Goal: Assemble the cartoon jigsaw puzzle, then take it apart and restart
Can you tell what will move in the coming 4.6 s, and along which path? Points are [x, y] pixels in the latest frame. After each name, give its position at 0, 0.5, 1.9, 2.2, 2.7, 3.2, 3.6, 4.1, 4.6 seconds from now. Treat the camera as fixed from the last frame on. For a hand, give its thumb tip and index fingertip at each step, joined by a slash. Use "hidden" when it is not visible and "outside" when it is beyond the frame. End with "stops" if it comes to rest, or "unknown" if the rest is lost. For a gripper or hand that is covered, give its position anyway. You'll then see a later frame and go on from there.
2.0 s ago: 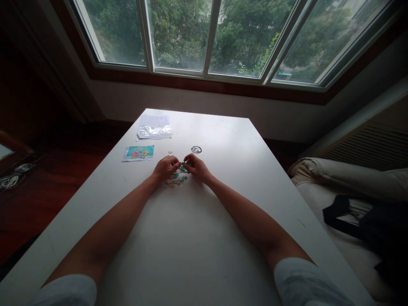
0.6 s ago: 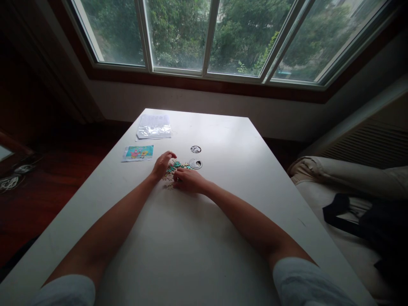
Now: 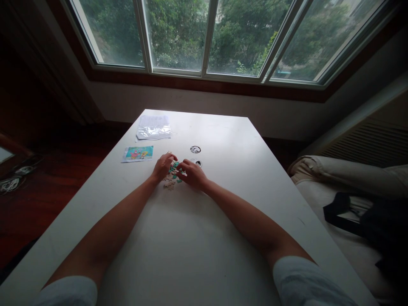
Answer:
left hand: [172, 157]/[176, 161] [172, 157]/[176, 161] [179, 163]/[179, 163] [174, 159]/[175, 162] [170, 158]/[174, 154] [170, 161]/[175, 160] [176, 164]/[176, 163] stops
right hand: [178, 174]/[178, 170] [171, 185]/[171, 183] [184, 164]/[182, 164] [183, 165]/[180, 165] [173, 183]/[171, 167] [178, 171]/[175, 170] [185, 164]/[181, 163] [181, 168]/[181, 165] [181, 168]/[182, 167]

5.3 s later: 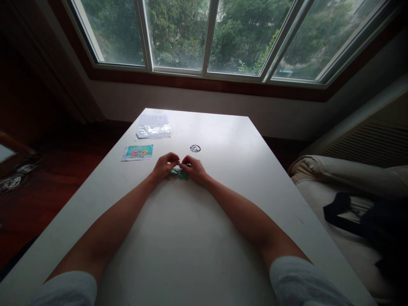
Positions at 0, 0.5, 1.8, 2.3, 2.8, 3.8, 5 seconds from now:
pile of small jigsaw puzzle pieces: [178, 173] [178, 173] [172, 172] [173, 173] [182, 177] [178, 165] [179, 161]
left hand: [180, 162]/[178, 161] [180, 163]/[178, 162] [167, 159]/[171, 155] [168, 158]/[171, 159] [192, 185]/[188, 163] [185, 165]/[187, 159] [184, 161]/[181, 151]
right hand: [181, 165]/[183, 165] [183, 165]/[183, 164] [175, 177]/[179, 167] [178, 167]/[177, 165] [197, 151]/[194, 156] [208, 148]/[204, 152] [205, 177]/[204, 179]

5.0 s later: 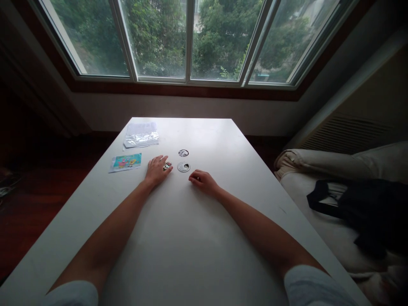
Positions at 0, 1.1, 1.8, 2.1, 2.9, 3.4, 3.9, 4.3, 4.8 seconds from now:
left hand: [170, 166]/[167, 157] [170, 169]/[168, 159] [169, 168]/[170, 162] [170, 168]/[169, 159] [178, 178]/[179, 174] [181, 192]/[181, 176] [181, 194]/[183, 177] unknown
right hand: [190, 179]/[190, 181] [193, 178]/[192, 179] [192, 178]/[191, 172] [193, 179]/[192, 173] [192, 182]/[192, 170] [189, 192]/[189, 177] stops

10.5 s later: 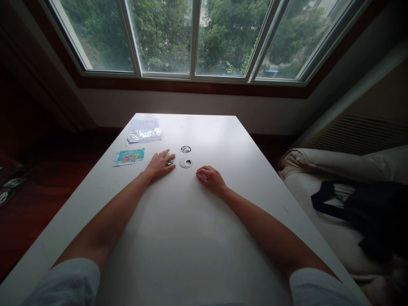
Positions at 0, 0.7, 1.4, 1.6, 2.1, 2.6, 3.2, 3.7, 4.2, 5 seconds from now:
pile of small jigsaw puzzle pieces: [166, 162] [173, 174] [190, 178] stops
left hand: [174, 165]/[175, 155] [180, 179]/[183, 168] [195, 183]/[200, 170] [190, 178]/[194, 166] [186, 174]/[188, 170] [188, 176]/[191, 172] [187, 173]/[190, 170] [186, 171]/[186, 171] [178, 165]/[182, 165] [186, 173]/[186, 172]
right hand: [199, 175]/[196, 175] [196, 177]/[194, 176] [201, 166]/[198, 168] [201, 167]/[198, 168] [195, 173]/[194, 169] [196, 172]/[198, 170] [199, 171]/[198, 171] [200, 167]/[200, 167] [201, 166]/[199, 164] [197, 170]/[198, 169]

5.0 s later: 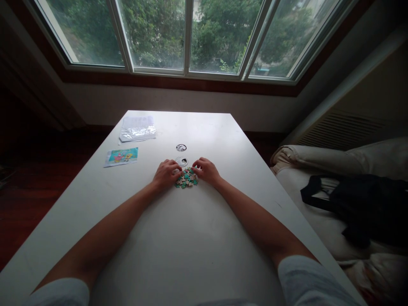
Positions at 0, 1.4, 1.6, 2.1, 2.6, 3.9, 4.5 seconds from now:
left hand: [182, 172]/[182, 172] [185, 168]/[183, 169] [184, 168]/[184, 169] [168, 161]/[168, 162] [171, 166]/[173, 166] [186, 173]/[188, 171] [181, 170]/[181, 172]
right hand: [193, 169]/[194, 168] [187, 168]/[188, 168] [189, 168]/[189, 168] [205, 160]/[205, 162] [200, 165]/[198, 166] [195, 168]/[194, 167] [198, 166]/[197, 166]

